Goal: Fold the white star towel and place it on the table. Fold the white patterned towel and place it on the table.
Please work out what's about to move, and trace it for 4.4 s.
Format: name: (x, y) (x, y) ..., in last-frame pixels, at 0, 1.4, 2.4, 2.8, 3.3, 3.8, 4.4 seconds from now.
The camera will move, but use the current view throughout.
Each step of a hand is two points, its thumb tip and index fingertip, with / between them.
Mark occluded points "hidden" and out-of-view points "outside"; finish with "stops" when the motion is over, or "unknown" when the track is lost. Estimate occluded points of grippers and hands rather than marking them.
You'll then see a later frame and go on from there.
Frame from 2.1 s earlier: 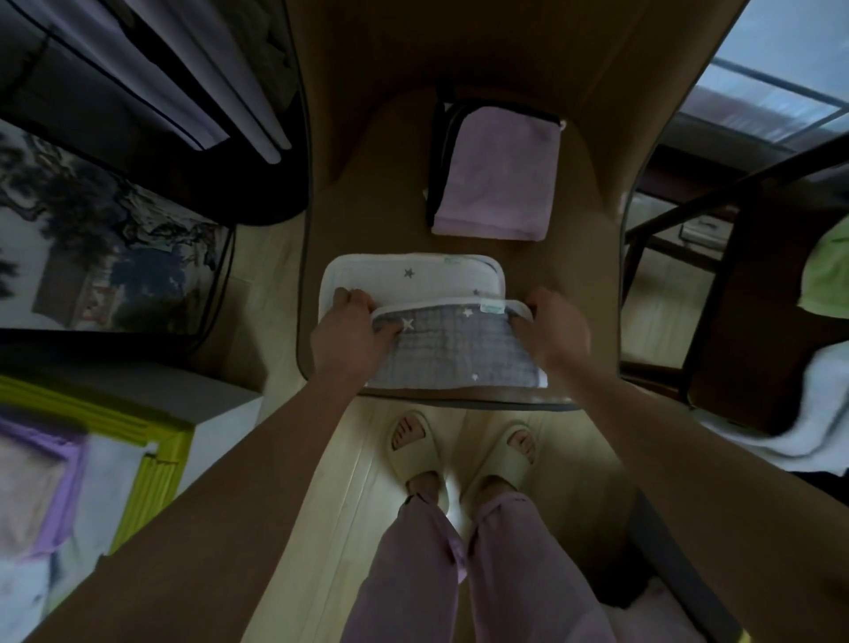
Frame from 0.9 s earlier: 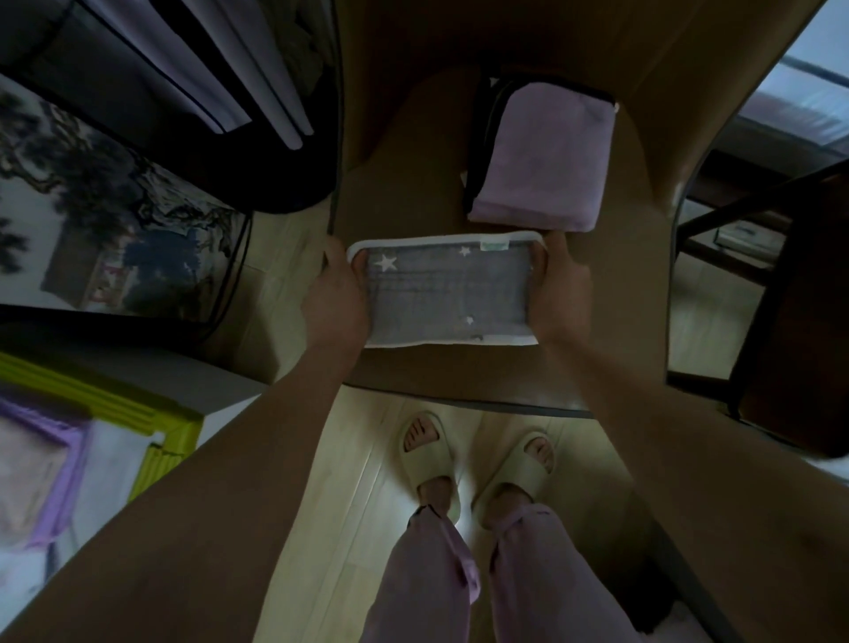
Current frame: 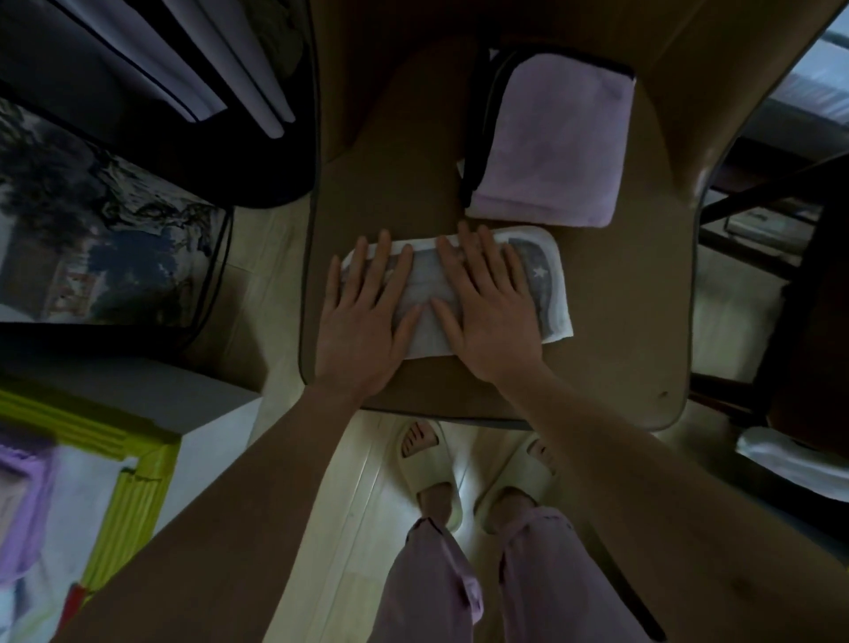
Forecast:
white towel with orange pattern: (799, 461) outside hidden hidden hidden hidden hidden
left hand: (417, 304)/(402, 251) outside unknown
right hand: (436, 295)/(447, 241) outside outside unknown

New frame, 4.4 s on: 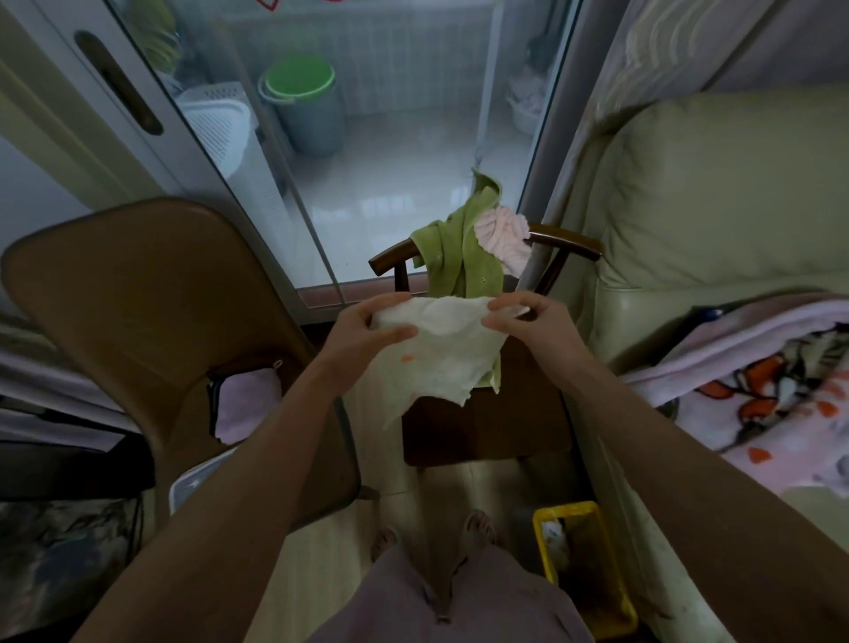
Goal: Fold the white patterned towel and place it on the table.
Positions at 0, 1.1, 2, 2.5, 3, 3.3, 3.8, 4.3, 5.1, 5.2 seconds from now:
white towel with orange pattern: (440, 349) (457, 346) (475, 408) (469, 407) stops
left hand: (415, 326)/(413, 294) (414, 300)/(418, 305) (432, 401)/(424, 412) (431, 370)/(434, 386) (423, 367)/(424, 378) (422, 365)/(416, 362) (454, 394)/(445, 370) (463, 446)/(463, 421) (456, 454)/(459, 442) (451, 454)/(458, 443)
right hand: (483, 322)/(488, 309) (534, 302)/(523, 305) (544, 415)/(539, 428) (506, 372)/(503, 382) (492, 364)/(492, 370) (492, 359)/(498, 362) (475, 388)/(481, 365) (477, 436)/(475, 411) (494, 454)/(488, 444) (498, 459)/(489, 445)

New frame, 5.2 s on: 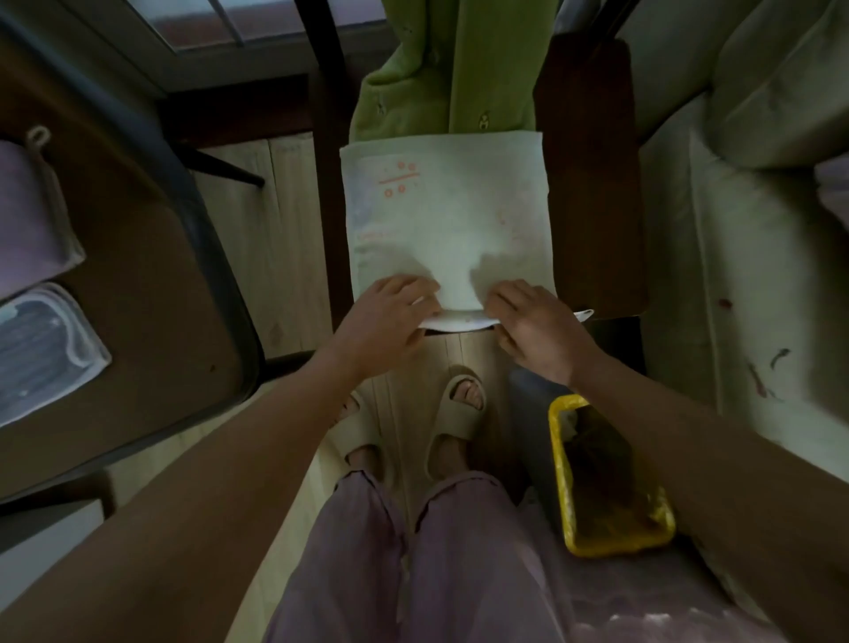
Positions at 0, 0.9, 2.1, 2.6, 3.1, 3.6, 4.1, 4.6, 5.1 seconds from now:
white towel with orange pattern: (448, 231) (444, 217) (439, 219) (435, 191) (432, 199) (426, 189) (433, 200) (447, 203) (447, 198)
left hand: (421, 325)/(435, 305) (411, 264)/(413, 270) (387, 201)/(384, 211) (370, 144)/(358, 152) (359, 157)/(346, 152) (342, 148)/(319, 127) (416, 200)/(385, 143) (377, 178)/(333, 168) (347, 155)/(351, 173)
right hand: (508, 333)/(493, 310) (476, 286)/(490, 282) (495, 192)/(504, 199) (502, 147)/(507, 138) (496, 166)/(506, 150) (498, 155)/(531, 124) (457, 196)/(484, 148) (510, 191)/(558, 175) (517, 180)/(530, 186)

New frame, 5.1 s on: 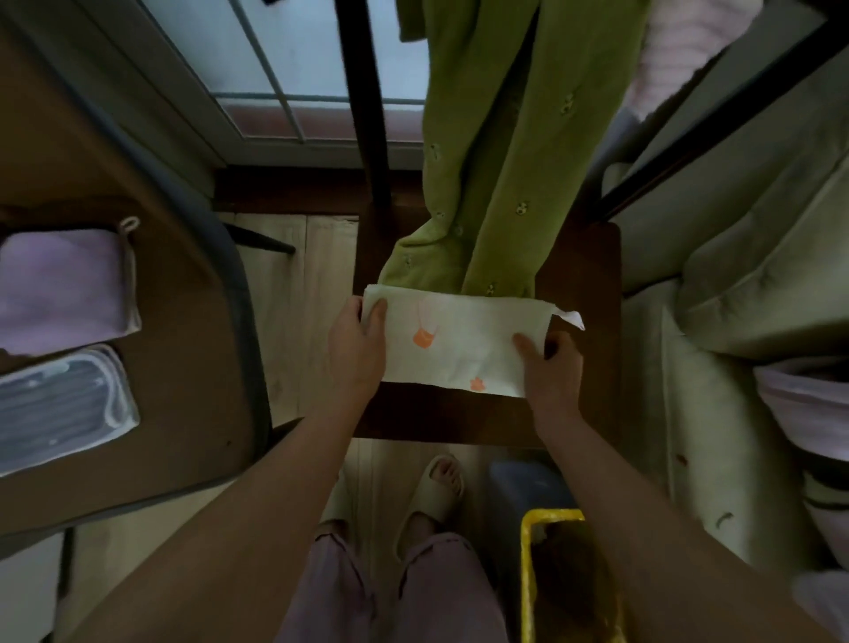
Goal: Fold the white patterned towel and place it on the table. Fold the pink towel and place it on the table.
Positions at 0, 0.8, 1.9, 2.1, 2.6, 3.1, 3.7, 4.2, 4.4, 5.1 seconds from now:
white towel with orange pattern: (458, 342) (5, 424) outside stops
pink ribbed towel: (687, 46) (687, 46) (687, 46) (687, 46) (687, 46) (687, 46) (570, 37) outside (720, 7) (718, 88)
green towel: (511, 146) (511, 146) (511, 146) (511, 146) (511, 146) (511, 146) (529, 103) outside outside hidden
left hand: (383, 298)/(383, 307) outside outside outside (60, 340)/(98, 325) outside outside outside outside unknown
right hand: (516, 333)/(527, 337) (85, 362)/(101, 365) (52, 412)/(54, 365) (40, 416)/(44, 368) (196, 341)/(207, 322) outside outside outside outside unknown

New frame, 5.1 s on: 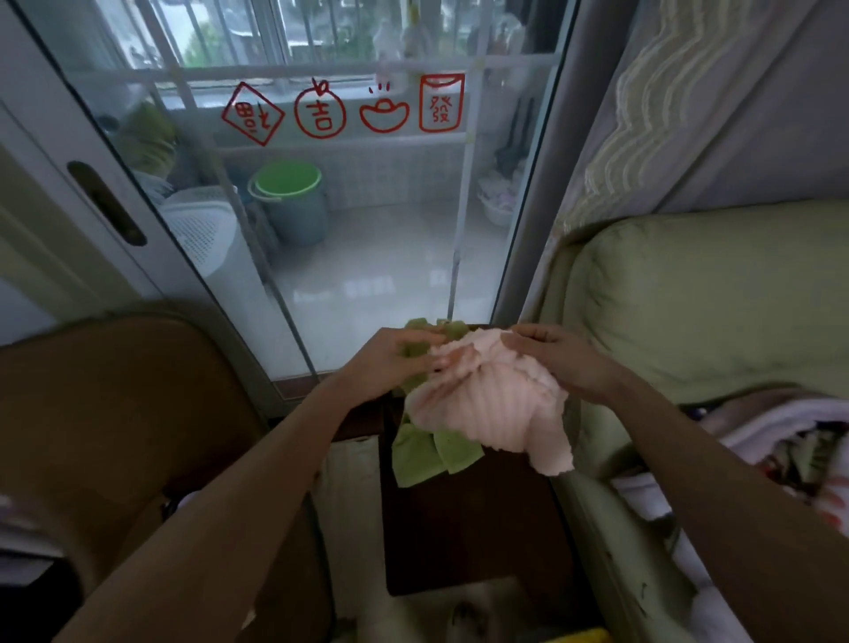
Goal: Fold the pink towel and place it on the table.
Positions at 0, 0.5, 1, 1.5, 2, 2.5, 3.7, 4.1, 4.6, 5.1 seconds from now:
pink ribbed towel: (494, 398) (463, 517) (436, 536) (432, 480) (457, 499) (418, 538) (437, 481) (469, 466) (492, 464) (483, 444)
left hand: (449, 359)/(457, 337) (427, 458)/(433, 447) (449, 421)/(454, 427) (396, 449)/(386, 452) (376, 436)/(382, 437) (417, 433)/(417, 422) (366, 415)/(373, 442) (390, 398)/(396, 420) (408, 395)/(414, 410) (405, 386)/(413, 408)
right hand: (501, 334)/(491, 350) (479, 433)/(461, 436) (441, 471)/(438, 456) (512, 385)/(508, 404) (523, 405)/(518, 409) (426, 466)/(419, 455) (555, 468)/(560, 458) (550, 405)/(549, 411) (559, 429)/(559, 448) (551, 371)/(554, 380)

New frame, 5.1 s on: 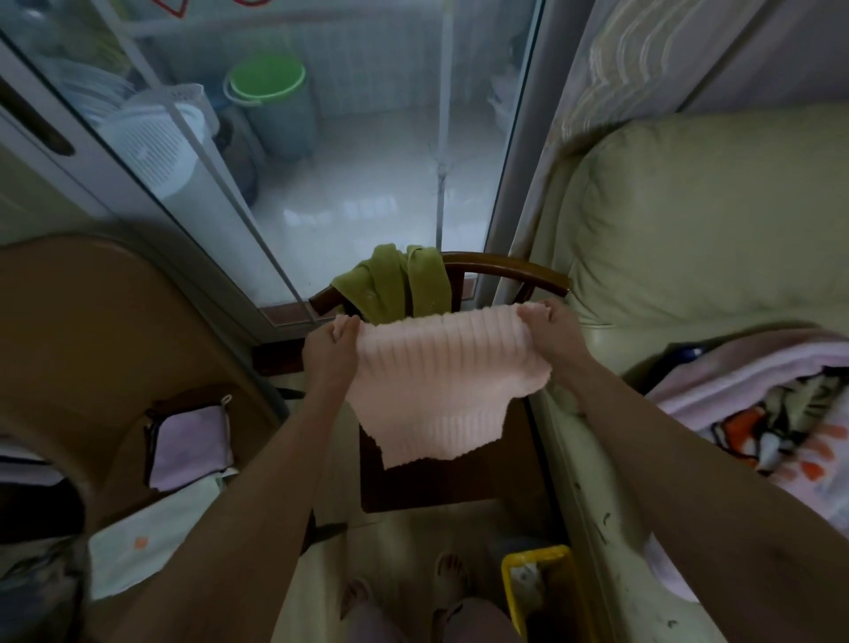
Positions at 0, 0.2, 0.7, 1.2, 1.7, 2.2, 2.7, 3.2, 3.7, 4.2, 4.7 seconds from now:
pink ribbed towel: (440, 381) (442, 355) (446, 388) (448, 473) (461, 474) (448, 461) (447, 459) (448, 461) (431, 423) (404, 408) (435, 475)
left hand: (354, 319)/(360, 343) (341, 272)/(347, 292) (347, 339)/(354, 356) (373, 467)/(370, 468) (394, 455)/(397, 464) (390, 422)/(392, 432) (395, 426)/(395, 429) (404, 428)/(403, 427) (373, 393)/(372, 395) (333, 383)/(331, 378) (366, 432)/(364, 427)
right hand: (521, 305)/(524, 314) (523, 259)/(526, 267) (533, 328)/(531, 339) (530, 464)/(525, 471) (533, 450)/(529, 454) (502, 418)/(498, 421) (489, 410)/(488, 413) (484, 414)/(485, 415) (492, 406)/(500, 407) (479, 409)/(484, 410) (504, 435)/(502, 429)

